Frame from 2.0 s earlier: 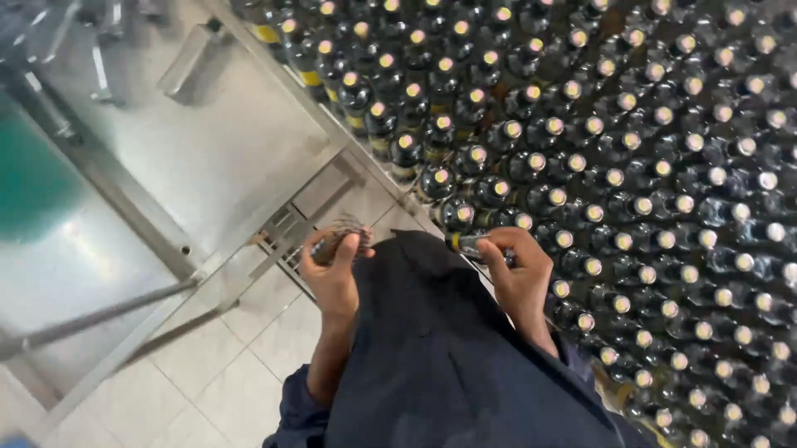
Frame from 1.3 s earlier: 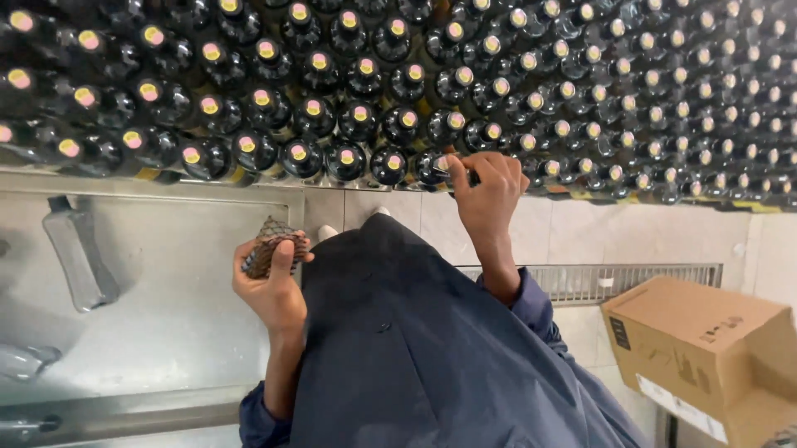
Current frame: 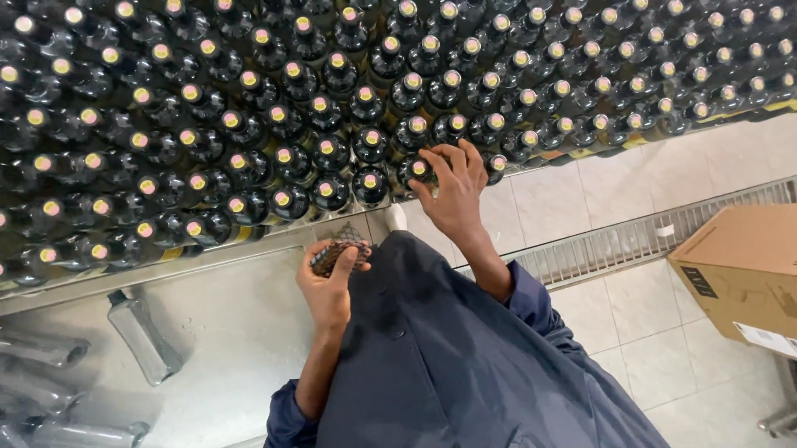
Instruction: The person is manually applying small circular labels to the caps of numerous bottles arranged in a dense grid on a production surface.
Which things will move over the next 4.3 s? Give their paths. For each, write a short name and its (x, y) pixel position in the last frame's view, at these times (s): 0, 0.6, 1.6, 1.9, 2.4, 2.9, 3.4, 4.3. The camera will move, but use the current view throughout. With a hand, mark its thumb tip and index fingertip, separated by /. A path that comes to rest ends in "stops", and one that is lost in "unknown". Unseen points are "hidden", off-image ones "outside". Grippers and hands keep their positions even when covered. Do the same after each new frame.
bundle of clear printed cap sleeves: (340, 253) (379, 253) (333, 260) (335, 259) (334, 257) (337, 249) (358, 243) (344, 242)
clear cap sleeve: hidden (397, 242) (464, 121) (468, 125) (458, 124) hidden hidden hidden
clear cap sleeve: hidden hidden hidden hidden hidden hidden (372, 223) (395, 186)
left hand: (352, 249)/(344, 248) (399, 253)/(388, 249) (345, 252)/(341, 251) (348, 249)/(343, 250) (349, 248)/(344, 250) (352, 240)/(347, 241) (376, 239)/(364, 230) (355, 234)/(353, 230)
right hand: (412, 183)/(422, 155) (404, 240)/(406, 239) (475, 109)/(480, 127) (475, 108)/(480, 126) (444, 135)/(463, 116) (421, 154)/(446, 124) (379, 227)/(373, 218) (394, 183)/(397, 180)

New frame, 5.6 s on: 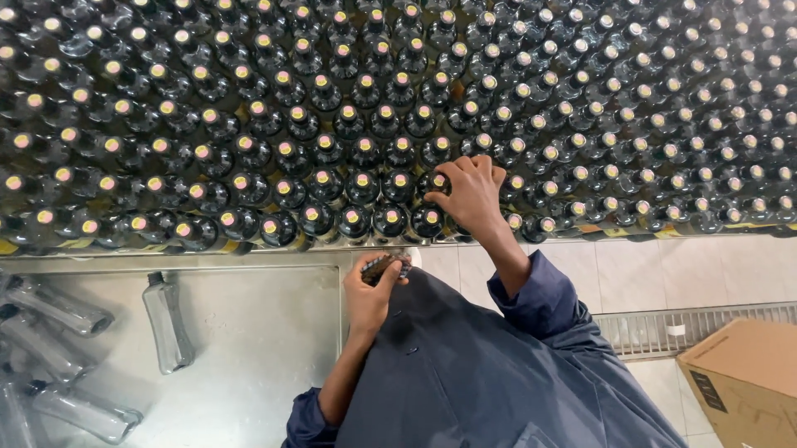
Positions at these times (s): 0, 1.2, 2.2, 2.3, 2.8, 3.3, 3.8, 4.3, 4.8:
bundle of clear printed cap sleeves: (384, 265) (369, 298) (367, 299) (366, 299) (368, 298) (375, 294) (375, 294) (372, 288) (378, 286)
clear cap sleeve: hidden (378, 282) (413, 209) (409, 209) (396, 217) stops
left hand: (397, 262)/(393, 258) (387, 288)/(380, 288) (382, 295)/(375, 281) (381, 297)/(374, 283) (379, 294)/(376, 280) (387, 291)/(383, 277) (387, 291)/(383, 277) (383, 284)/(375, 270) (383, 285)/(375, 261)
right hand: (427, 197)/(440, 173) (387, 282)/(382, 272) (408, 200)/(419, 206) (405, 202)/(416, 208) (390, 222)/(405, 212) (395, 233)/(402, 208) (390, 233)/(402, 207) (385, 277)/(390, 252) (391, 278)/(390, 268)

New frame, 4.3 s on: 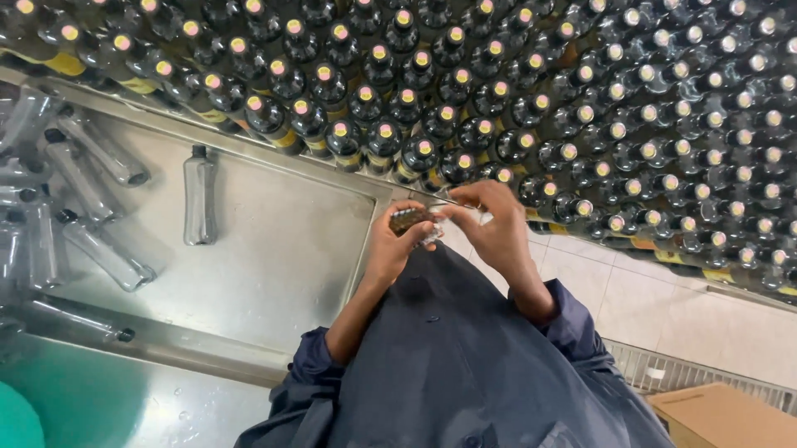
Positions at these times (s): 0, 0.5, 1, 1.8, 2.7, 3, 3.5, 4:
bundle of clear printed cap sleeves: (415, 223) (420, 223) (410, 227) (406, 228) (394, 226) (384, 227) (380, 223) (390, 222)
clear cap sleeve: hidden hidden hidden (419, 228) (437, 174) (424, 146) (413, 146) (413, 150)
left hand: (429, 221)/(422, 206) (427, 223)/(425, 198) (411, 242)/(398, 211) (420, 226)/(418, 211) (403, 222)/(403, 213) (395, 221)/(396, 212) (390, 219)/(390, 210) (404, 217)/(402, 206)
right hand: (436, 213)/(449, 191) (436, 219)/(439, 209) (416, 233)/(419, 214) (417, 231)/(421, 215) (455, 162)/(455, 155) (444, 132)/(454, 139) (436, 133)/(446, 142) (413, 169)/(433, 139)

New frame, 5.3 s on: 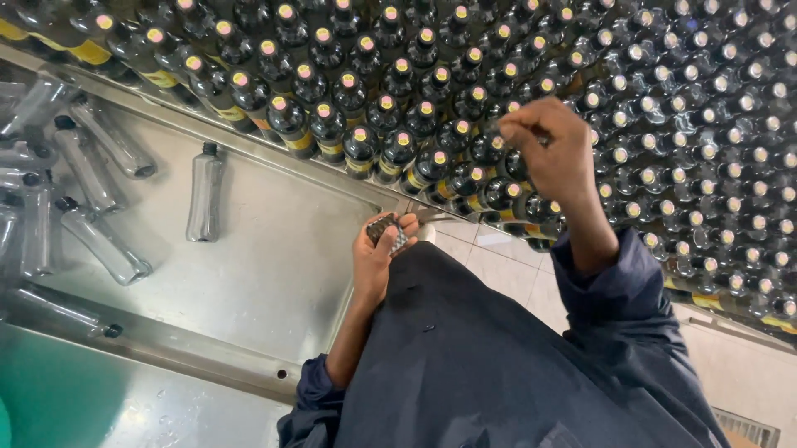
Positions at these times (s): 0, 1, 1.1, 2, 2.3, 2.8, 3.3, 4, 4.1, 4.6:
bundle of clear printed cap sleeves: (386, 231) (372, 220) (371, 219) (417, 205) (423, 207) (377, 208) (371, 204) (378, 206) (381, 205) (392, 200)
clear cap sleeve: (497, 131) (442, 73) (439, 79) hidden hidden hidden hidden hidden hidden hidden
clear cap sleeve: hidden hidden hidden (430, 187) (435, 173) (494, 48) (476, 45) (476, 53) (474, 52) (478, 47)
left hand: (390, 228)/(392, 217) (376, 211)/(376, 206) (375, 210)/(375, 206) (424, 201)/(427, 192) (436, 201)/(437, 191) (384, 200)/(384, 198) (377, 195)/(380, 194) (386, 196)/(386, 196) (389, 196)/(389, 195) (404, 194)/(404, 190)
right hand: (504, 122)/(504, 120) (439, 63)/(454, 71) (431, 79)/(452, 64) (435, 188)/(439, 178) (438, 175)/(436, 166) (496, 27)/(506, 48) (475, 29)/(498, 63) (468, 62)/(482, 46) (464, 65)/(481, 45) (453, 107)/(467, 83)

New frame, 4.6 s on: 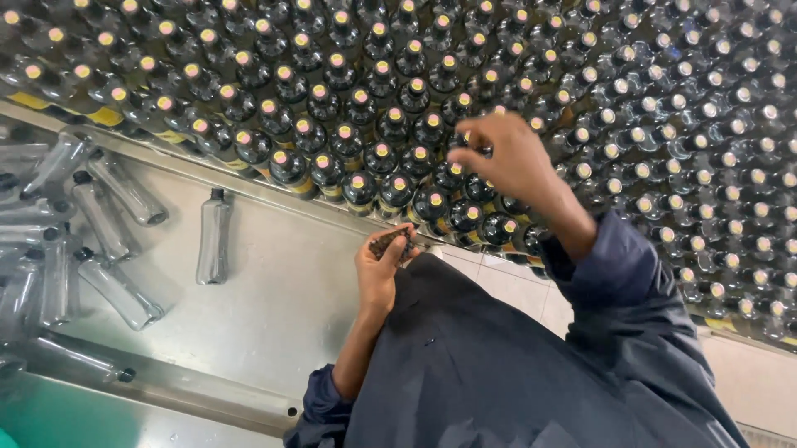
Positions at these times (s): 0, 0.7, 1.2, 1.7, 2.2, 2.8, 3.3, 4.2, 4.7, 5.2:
bundle of clear printed cap sleeves: (392, 244) (432, 253) (387, 259) (343, 267) (352, 254) (363, 252) (408, 242) (421, 265) (418, 290) (434, 305)
clear cap sleeve: hidden (443, 244) (457, 171) (435, 77) (418, 88) (419, 84) hidden hidden hidden hidden
left hand: (403, 238)/(404, 233) (442, 252)/(439, 245) (390, 256)/(389, 254) (345, 262)/(340, 263) (354, 248)/(348, 249) (369, 247)/(363, 246) (426, 240)/(419, 234) (424, 267)/(431, 248) (418, 285)/(417, 255) (435, 296)/(435, 260)
right hand: (445, 157)/(457, 132) (450, 244)/(455, 229) (456, 167)/(462, 167) (423, 53)/(464, 74) (408, 92)/(428, 79) (415, 97)/(424, 57) (425, 231)/(430, 221) (433, 267)/(434, 256) (424, 315)/(412, 267) (437, 319)/(423, 275)

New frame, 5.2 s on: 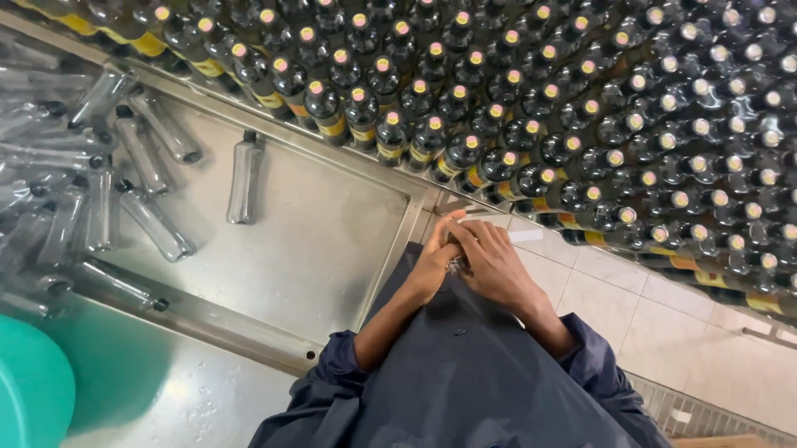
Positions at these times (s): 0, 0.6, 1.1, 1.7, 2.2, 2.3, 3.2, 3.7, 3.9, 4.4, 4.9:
bundle of clear printed cap sleeves: (457, 255) (466, 254) (472, 238) (502, 208) (501, 176) (496, 177) (469, 194) (475, 199) (472, 201) (475, 208) (460, 207)
clear cap sleeve: hidden hidden hidden (519, 206) (670, 85) (659, 73) (645, 68) (639, 66) (643, 79) (655, 74) (632, 76)
left hand: (460, 245)/(462, 210) (471, 240)/(477, 211) (480, 244)/(476, 214) (508, 216)/(505, 187) (513, 184)/(507, 165) (508, 184)/(502, 168) (482, 192)/(472, 180) (489, 193)/(478, 181) (485, 196)/(475, 185) (489, 204)/(478, 192) (472, 204)/(463, 193)
right hand: (459, 270)/(449, 224) (461, 278)/(461, 226) (483, 242)/(490, 231) (530, 207)/(530, 201) (686, 69)/(687, 94) (671, 63)/(671, 92) (656, 51)/(675, 90) (650, 50)/(644, 71) (651, 58)/(648, 67) (668, 53)/(670, 58) (645, 49)/(642, 75)

